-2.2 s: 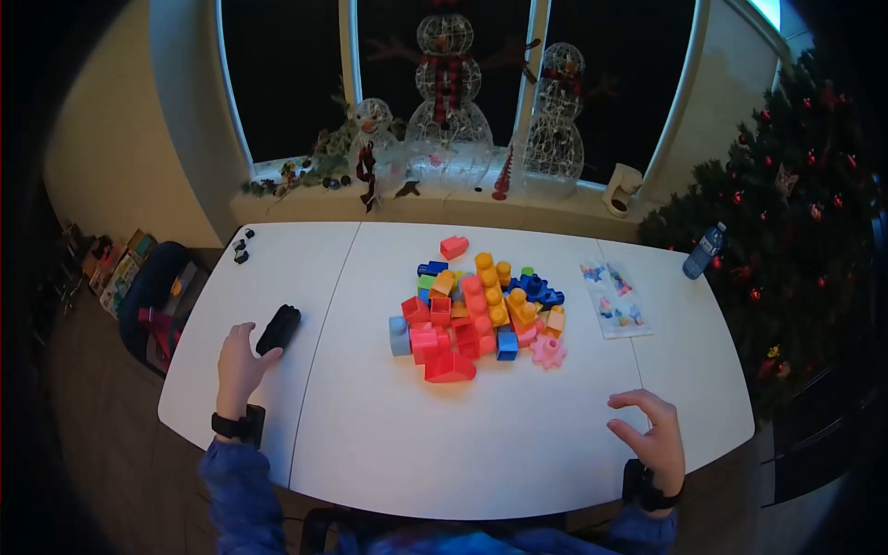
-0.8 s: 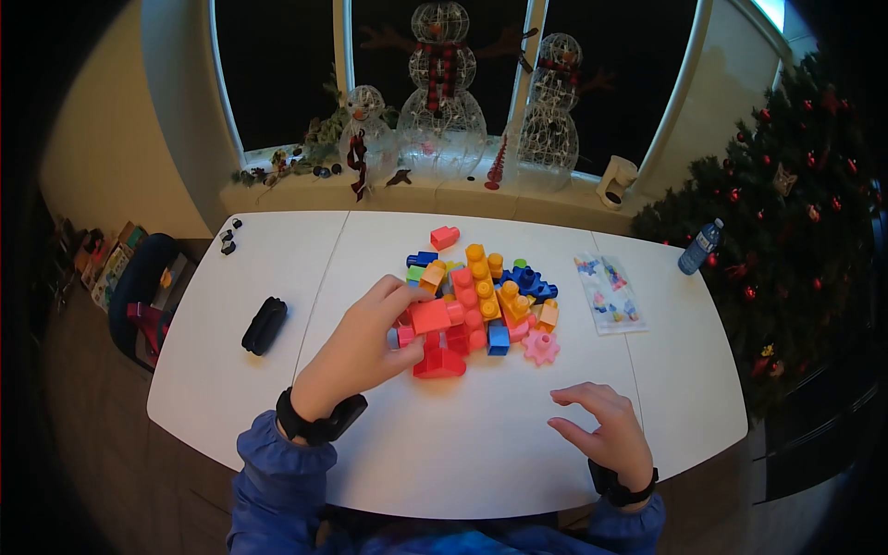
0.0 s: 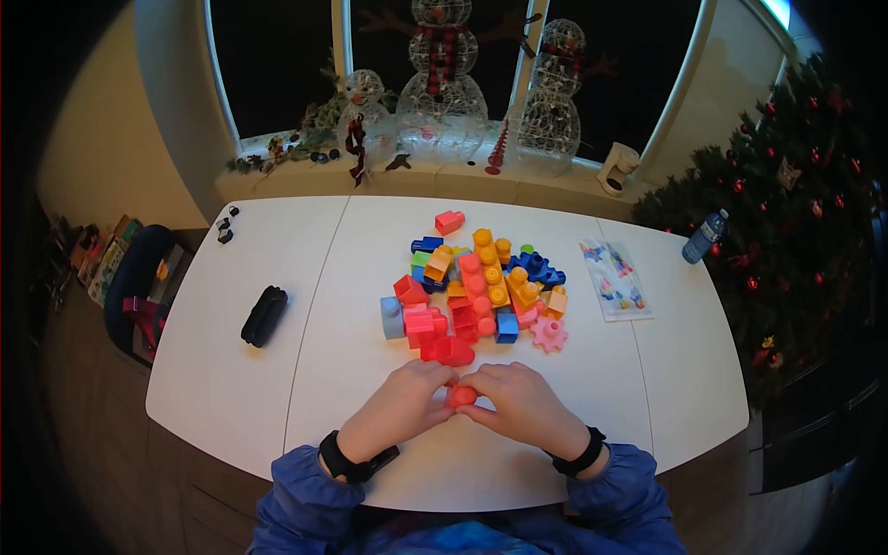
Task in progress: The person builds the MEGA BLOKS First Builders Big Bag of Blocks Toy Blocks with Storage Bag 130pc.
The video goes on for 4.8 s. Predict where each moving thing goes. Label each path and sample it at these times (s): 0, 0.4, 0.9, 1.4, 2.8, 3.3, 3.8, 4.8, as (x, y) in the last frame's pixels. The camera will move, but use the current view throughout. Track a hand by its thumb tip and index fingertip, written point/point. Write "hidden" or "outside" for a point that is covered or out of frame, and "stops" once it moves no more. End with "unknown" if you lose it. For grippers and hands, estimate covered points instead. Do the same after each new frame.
coral one-stud block: (448, 222) (448, 222) (448, 222) (448, 219) (528, 377) (481, 402) stops
coral one-stud block: (409, 290) (409, 290) (409, 290) (409, 290) (409, 290) (409, 290) (409, 290) (459, 343)
left hand: (455, 409)/(456, 383) (461, 409)/(461, 380) (459, 410)/(460, 389) (456, 409)/(458, 389) (455, 408)/(459, 389) (455, 411)/(460, 385) (461, 402)/(459, 374) (446, 362)/(448, 330)
right hand: (466, 410)/(462, 385) (469, 403)/(467, 370) (467, 209)/(466, 189) (457, 225)/(445, 209) (535, 397)/(539, 367) (480, 417)/(488, 397) (479, 415)/(482, 382) (497, 389)/(503, 344)

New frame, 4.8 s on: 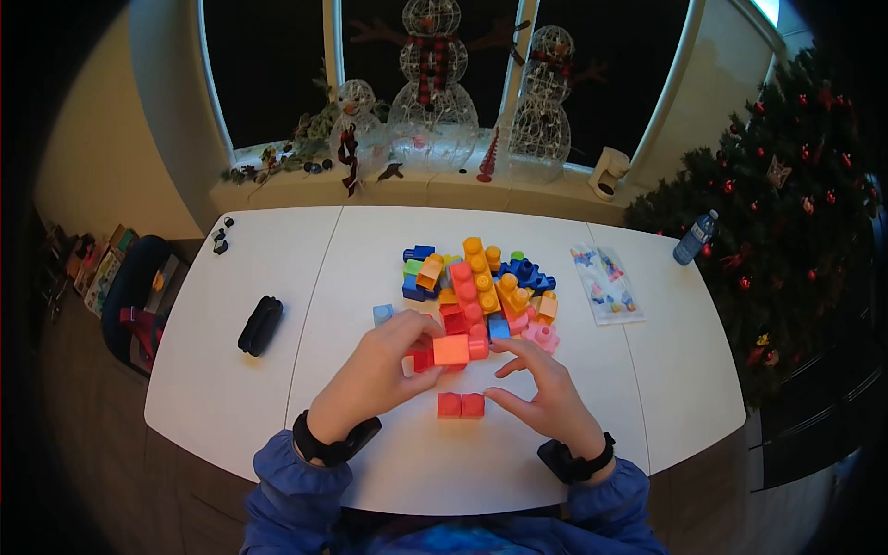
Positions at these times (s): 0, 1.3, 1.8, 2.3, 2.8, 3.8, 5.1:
coral one-stud block: (450, 350) (494, 403) stops
coral one-stud block: (410, 317) (410, 317) (410, 311) (479, 367) (516, 404) stops
red sloped block: (423, 361) (423, 361) (423, 361) (423, 361) (423, 361) (423, 361) (475, 381)
left hand: (437, 368)/(438, 337) (412, 332)/(420, 317) (400, 324)/(402, 308) (473, 390)/(479, 349) (453, 417)/(455, 388) (422, 351)/(418, 337) (468, 421)/(476, 397)
right hand: (487, 394)/(492, 350) (490, 413)/(496, 378) (495, 407)/(500, 370) (491, 385)/(490, 346) (510, 419)/(511, 395) (509, 410)/(518, 376) (496, 379)/(493, 363)

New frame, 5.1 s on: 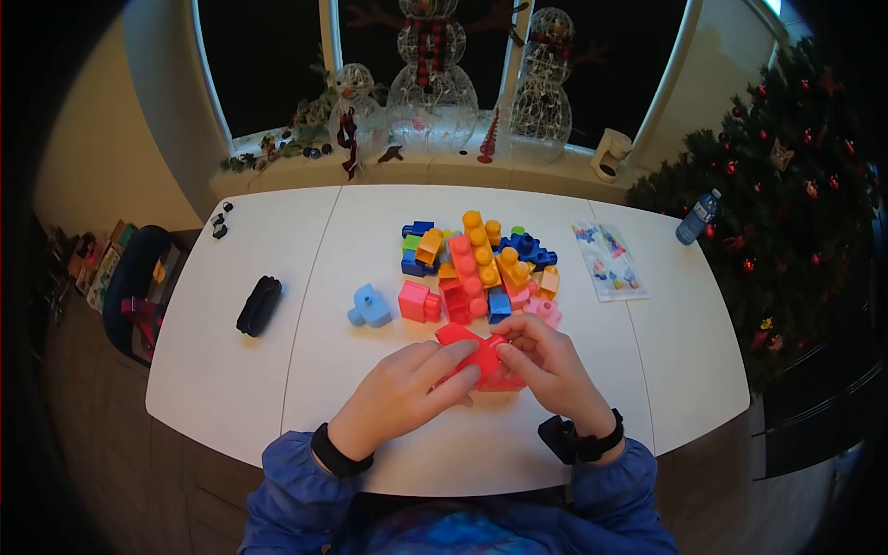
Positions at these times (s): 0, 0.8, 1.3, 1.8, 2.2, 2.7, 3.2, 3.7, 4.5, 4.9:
red sloped block: (475, 352) (433, 398) stops
red two-stud block: (419, 301) (419, 301) (424, 304) (436, 320) (476, 375) (485, 399) stops
red sloped block: (457, 301) (457, 301) (457, 301) (457, 301) (457, 301) (457, 301) (457, 301) (454, 311) (466, 352) (530, 370)
left hand: (467, 395)/(475, 369) (428, 414)/(420, 391) (411, 313)/(423, 272) (423, 337)/(425, 305) (464, 402)/(459, 347) (450, 418)/(457, 359) (455, 338)/(442, 291) (462, 313)/(455, 285) (461, 372)/(470, 317) (463, 411)/(463, 336)
right hand: (497, 351)/(493, 335) (505, 394)/(506, 380) (511, 394)/(514, 384) (509, 382)/(512, 351) (501, 390)/(504, 360) (498, 412)/(506, 389) (497, 404)/(509, 384) (499, 405)/(517, 394) (488, 377)/(498, 332) (536, 390)/(544, 356)

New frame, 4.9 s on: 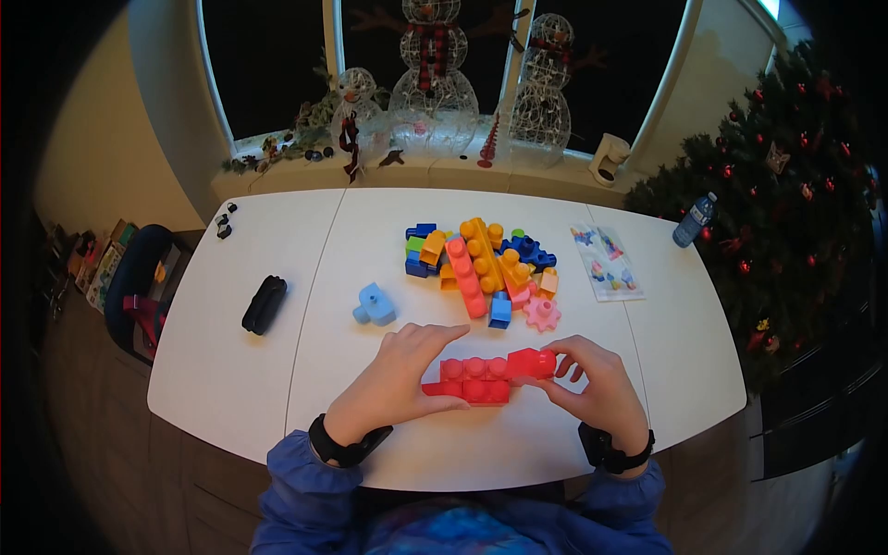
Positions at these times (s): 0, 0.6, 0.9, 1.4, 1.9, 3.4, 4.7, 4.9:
red sloped block: (531, 365) (530, 391) (529, 389) (529, 386) hidden (529, 387) stops
long yellow four-stud block: (480, 253) (480, 253) (480, 253) (480, 253) (480, 253) (477, 249) (484, 357) (484, 358)
left hand: (467, 405)/(468, 332) (453, 410)/(456, 360) (456, 408)/(456, 356) (452, 403)/(455, 354) (452, 403)/(456, 354) (459, 392)/(454, 348) (453, 370)/(456, 343) (454, 372)/(457, 348)
right hand: (538, 385)/(545, 352) (535, 408)/(536, 381) (525, 399)/(523, 359) (524, 399)/(519, 360) unknown

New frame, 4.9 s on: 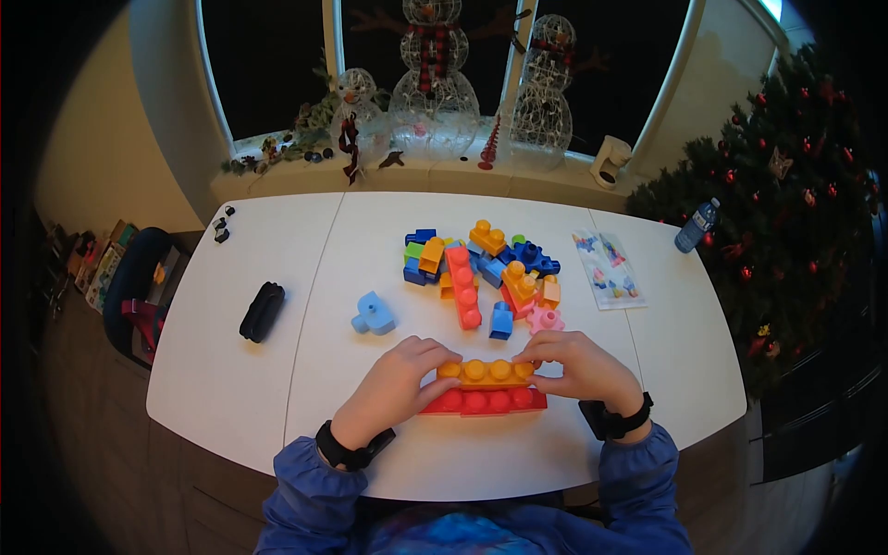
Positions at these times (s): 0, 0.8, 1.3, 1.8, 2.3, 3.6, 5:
long coral four-stud block: (463, 287) (463, 287) (467, 295) (472, 332) (490, 395) (482, 398) (482, 398)
left hand: (454, 385)/(457, 361) (446, 313)/(467, 294) (443, 271)/(456, 264) (423, 338)/(429, 311) (448, 408)/(451, 382) (453, 414)/(449, 352) (445, 246)/(454, 231)
right hand: (535, 383)/(516, 362) (532, 383)/(515, 364) (530, 384)/(513, 363) (536, 385)/(533, 340) (529, 408)/(533, 380) (520, 410)/(519, 364) (514, 411)/(512, 366)

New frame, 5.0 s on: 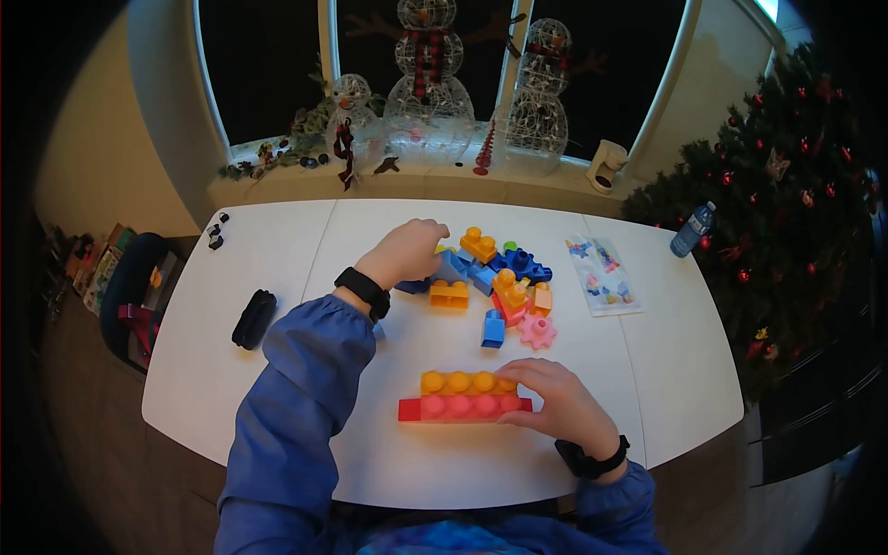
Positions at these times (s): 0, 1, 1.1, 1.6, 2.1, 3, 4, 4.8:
yellow one-stud block: hidden (437, 267) (433, 298) (432, 376) stops
yellow two-stud block: (509, 289) (509, 289) (509, 289) (509, 289) (509, 289) (510, 298) (459, 393) (459, 393)
left hand: (435, 254)/(444, 239) (437, 283)/(436, 253) (431, 313)/(438, 276) (423, 392)/(431, 364) (444, 424)/(435, 355) (440, 421)/(436, 363) stops
right hand: (502, 420)/(500, 375) (502, 420)/(500, 377) (501, 421)/(499, 378) (500, 420)/(498, 375) (499, 422)/(499, 378) (517, 317)/(505, 281) (474, 373)/(467, 317) (484, 248)/(495, 241)

